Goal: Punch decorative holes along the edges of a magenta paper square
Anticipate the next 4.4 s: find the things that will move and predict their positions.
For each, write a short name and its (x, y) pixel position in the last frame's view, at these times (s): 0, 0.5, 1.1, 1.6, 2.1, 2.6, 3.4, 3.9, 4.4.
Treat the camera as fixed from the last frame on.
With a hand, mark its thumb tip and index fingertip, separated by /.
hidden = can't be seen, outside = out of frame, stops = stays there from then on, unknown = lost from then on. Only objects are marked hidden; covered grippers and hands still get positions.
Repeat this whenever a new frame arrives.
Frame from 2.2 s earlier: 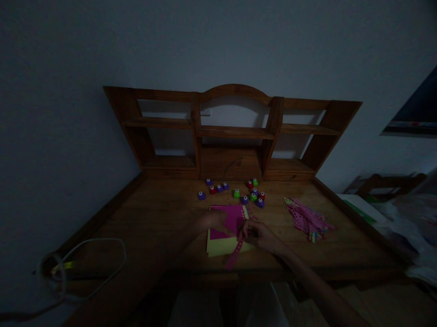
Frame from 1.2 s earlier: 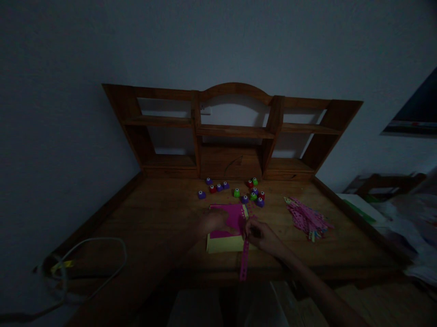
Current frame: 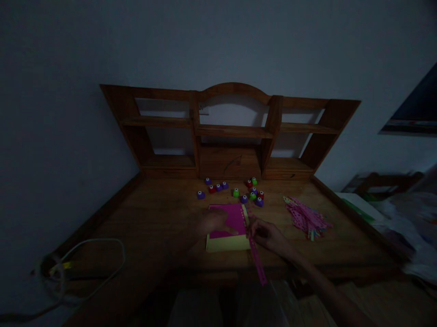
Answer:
magenta paper square: (227, 220) (227, 220) (228, 221) (227, 219) (228, 216) (233, 223) (233, 212) (230, 221) (229, 223)
punched magenta paper strip: (255, 255) (265, 257) (321, 221) (318, 217) hidden hidden hidden hidden hidden
right hand: (253, 237)/(254, 236) (260, 240)/(260, 239) (319, 216)/(316, 213) (327, 230)/(326, 230) (341, 236)/(337, 233) (316, 236)/(313, 232) (252, 218)/(251, 214) (248, 232)/(243, 229) (243, 244)/(240, 237)

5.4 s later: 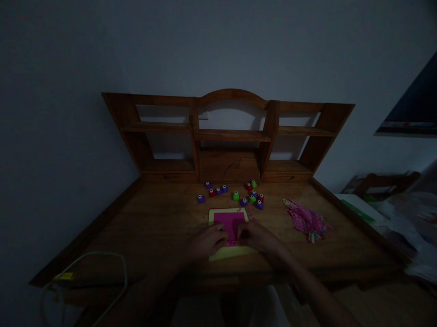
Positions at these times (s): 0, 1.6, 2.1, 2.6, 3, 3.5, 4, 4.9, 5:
left hand: (226, 242)/(226, 245) (229, 248)/(222, 239) (217, 251)/(220, 234) unknown
right hand: (241, 243)/(238, 241) (238, 249)/(240, 239) (253, 249)/(250, 233) (248, 229)/(246, 226) (247, 264)/(232, 251) (243, 270)/(230, 250) (258, 267)/(244, 248) stops

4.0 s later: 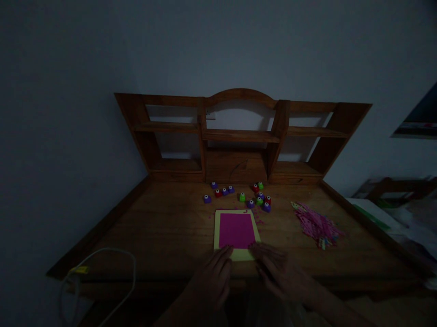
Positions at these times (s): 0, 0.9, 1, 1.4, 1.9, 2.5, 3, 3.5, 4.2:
left hand: (228, 280)/(236, 264) (218, 277)/(231, 255) (214, 277)/(224, 254) (220, 278)/(229, 256) (219, 282)/(237, 260) (209, 279)/(227, 256) (205, 281)/(221, 258) (222, 283)/(234, 257) (219, 280)/(231, 256)
right hand: (266, 271)/(251, 251) (266, 271)/(254, 251) (266, 271)/(254, 250) (256, 267)/(244, 247) (253, 271)/(239, 255) (262, 273)/(251, 250) (268, 272)/(257, 251) (267, 271)/(256, 248) (264, 273)/(253, 252)

